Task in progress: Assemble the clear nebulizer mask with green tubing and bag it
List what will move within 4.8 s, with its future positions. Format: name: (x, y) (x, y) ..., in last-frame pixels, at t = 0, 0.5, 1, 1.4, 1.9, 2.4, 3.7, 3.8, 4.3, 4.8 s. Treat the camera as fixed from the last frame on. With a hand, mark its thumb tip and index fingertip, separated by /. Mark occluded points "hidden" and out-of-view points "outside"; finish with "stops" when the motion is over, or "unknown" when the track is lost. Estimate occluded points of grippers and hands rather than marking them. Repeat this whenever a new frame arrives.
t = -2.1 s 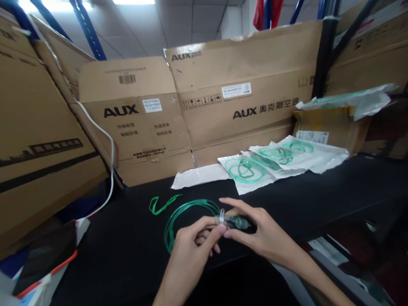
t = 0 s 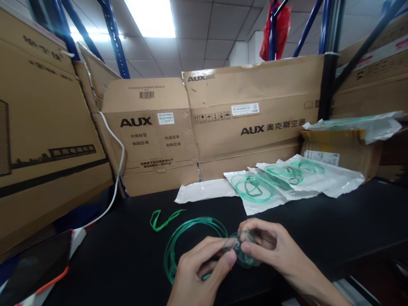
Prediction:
clear nebulizer mask with metal nose clip: (244, 249) (241, 251) (239, 253) (241, 256) (244, 261) (245, 265) (247, 266) stops
left hand: (237, 254)/(239, 244) (236, 254)/(239, 242) (235, 255)/(240, 248) (234, 254)/(237, 257) (243, 268)/(243, 263) (239, 265)/(242, 270) (232, 261)/(244, 273) (231, 258)/(244, 271) (227, 254)/(237, 277) (235, 266)/(242, 276)
right hand: (238, 244)/(241, 244) (239, 250)/(238, 249) (238, 254)/(241, 257) (238, 258)/(242, 259) (248, 269)/(247, 261) (244, 272)/(247, 273) (241, 271)/(248, 281) (242, 271)/(249, 281) (237, 274)/(247, 287) (241, 270)/(249, 279)

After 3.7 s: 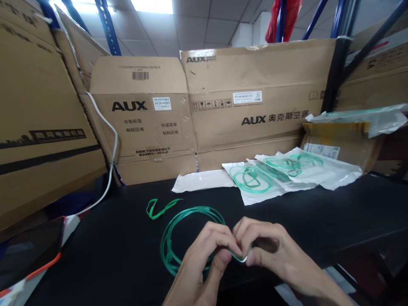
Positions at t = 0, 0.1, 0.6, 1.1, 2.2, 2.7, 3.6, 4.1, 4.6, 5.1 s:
clear nebulizer mask with metal nose clip: (244, 255) (244, 255) (241, 259) (242, 257) (244, 261) (244, 263) (245, 257) (240, 239) (229, 235) (228, 236)
green elastic strap: (160, 210) (160, 210) (160, 210) (160, 210) (160, 210) (160, 210) (160, 210) (160, 210) (160, 210) (171, 209)
left hand: (230, 249)/(241, 262) (228, 247)/(241, 260) (224, 242)/(234, 265) (232, 254)/(239, 264) (227, 249)/(241, 266) (219, 250)/(234, 269) (231, 257)/(239, 272) (229, 248)/(233, 255) (192, 216)/(195, 221) (163, 206)/(162, 213)
right hand: (239, 259)/(245, 269) (239, 260)/(246, 269) (234, 263)/(244, 275) (238, 258)/(246, 267) (240, 265)/(249, 277) (239, 265)/(248, 280) (237, 258)/(244, 268) (234, 243)/(234, 237) (223, 248)/(215, 225) (222, 248)/(213, 226)

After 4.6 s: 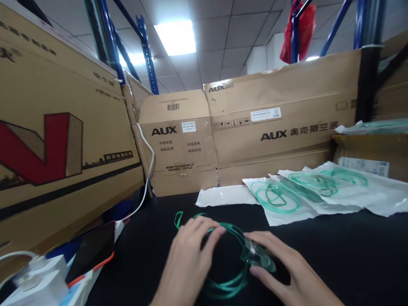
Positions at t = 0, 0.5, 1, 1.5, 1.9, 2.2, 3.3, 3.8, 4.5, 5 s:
clear nebulizer mask with metal nose clip: (256, 254) (255, 255) (266, 243) (266, 243) (265, 237) (267, 233) (264, 241) (261, 245) (257, 242) (255, 242)
green elastic strap: (179, 220) (199, 221) (228, 258) (198, 242) (196, 242) (200, 245) (201, 243) (202, 243) (203, 243) (205, 245)
left hand: (218, 230)/(221, 235) (191, 217)/(190, 224) (215, 246)/(218, 255) (230, 256)/(245, 262) (232, 244)/(240, 257) (243, 239)/(249, 246) (249, 250)/(257, 257) (253, 256)/(262, 260) (253, 258)/(258, 256) (254, 263)/(261, 248)
right hand: (250, 267)/(241, 242) (250, 267)/(239, 242) (261, 251)/(251, 229) (263, 250)/(253, 229) (260, 242)/(254, 222) (261, 231)/(257, 221) (261, 241)/(254, 227) (258, 254)/(248, 223) (260, 251)/(257, 259) (262, 252)/(261, 263)

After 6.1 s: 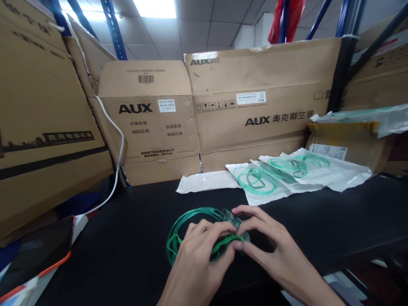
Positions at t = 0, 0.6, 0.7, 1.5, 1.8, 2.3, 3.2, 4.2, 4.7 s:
clear nebulizer mask with metal nose clip: (234, 226) (234, 227) (234, 227) (238, 235) (238, 235) (241, 217) (235, 227) (245, 243) (243, 240)
green elastic strap: (222, 244) (227, 239) (227, 240) (228, 256) (227, 254) (226, 239) (223, 246) (223, 240) (223, 241)
left hand: (228, 241)/(237, 234) (228, 242)/(234, 234) (228, 241)/(234, 234) (208, 226)/(215, 220) (208, 223)/(216, 225) (215, 216)/(220, 215) (219, 219)/(228, 218) (235, 235)/(239, 225) (232, 242)/(242, 231)
right hand: (237, 240)/(240, 240) (252, 222)/(255, 234) (250, 224)/(252, 231) (242, 249)/(227, 223) (240, 248)/(229, 226) (242, 226)/(246, 212) (237, 239)/(236, 224) (242, 228)/(242, 237) (243, 229)/(241, 239)

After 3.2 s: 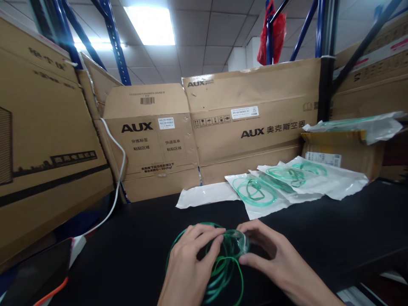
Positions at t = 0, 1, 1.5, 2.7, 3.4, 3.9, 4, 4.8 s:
clear nebulizer mask with metal nose clip: (235, 243) (246, 261) (244, 257) (238, 256) (242, 265) (233, 232) stops
green elastic strap: (224, 265) (223, 258) (224, 259) (228, 251) (223, 255) stops
left hand: (219, 235)/(228, 234) (236, 252)/(240, 241) (233, 260)/(242, 247) (233, 252)/(241, 241) (232, 245)/(237, 250) (233, 248)/(238, 256) (233, 252)/(238, 258) (237, 247)/(241, 257)
right hand: (238, 257)/(236, 240) (242, 245)/(243, 254) (244, 245)/(242, 256) (240, 247)/(242, 252) (240, 244)/(242, 253) (242, 244)/(245, 258) stops

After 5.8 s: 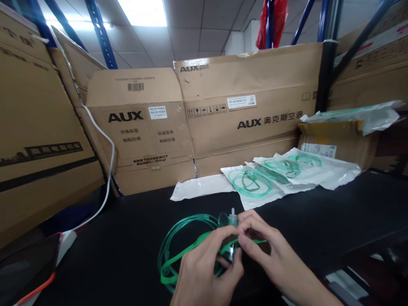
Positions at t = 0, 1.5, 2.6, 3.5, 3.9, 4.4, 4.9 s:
clear nebulizer mask with metal nose clip: (229, 233) (230, 226) (232, 228) (228, 227) (227, 218) (237, 226) (241, 223)
green elastic strap: (201, 241) (231, 238) (232, 250) (230, 242) (227, 251) (229, 247) (226, 237)
left hand: (230, 250)/(243, 232) (225, 239)/(232, 239) (233, 249)/(242, 236) (221, 248)/(230, 234) (217, 239)/(218, 232) (209, 235)/(218, 239) (198, 230)/(203, 233)
right hand: (238, 232)/(242, 246) (241, 235)/(240, 246) (242, 237)/(245, 252) (251, 230)/(253, 245) (251, 228)/(242, 204) (234, 237)/(234, 220) (239, 229)/(234, 223)

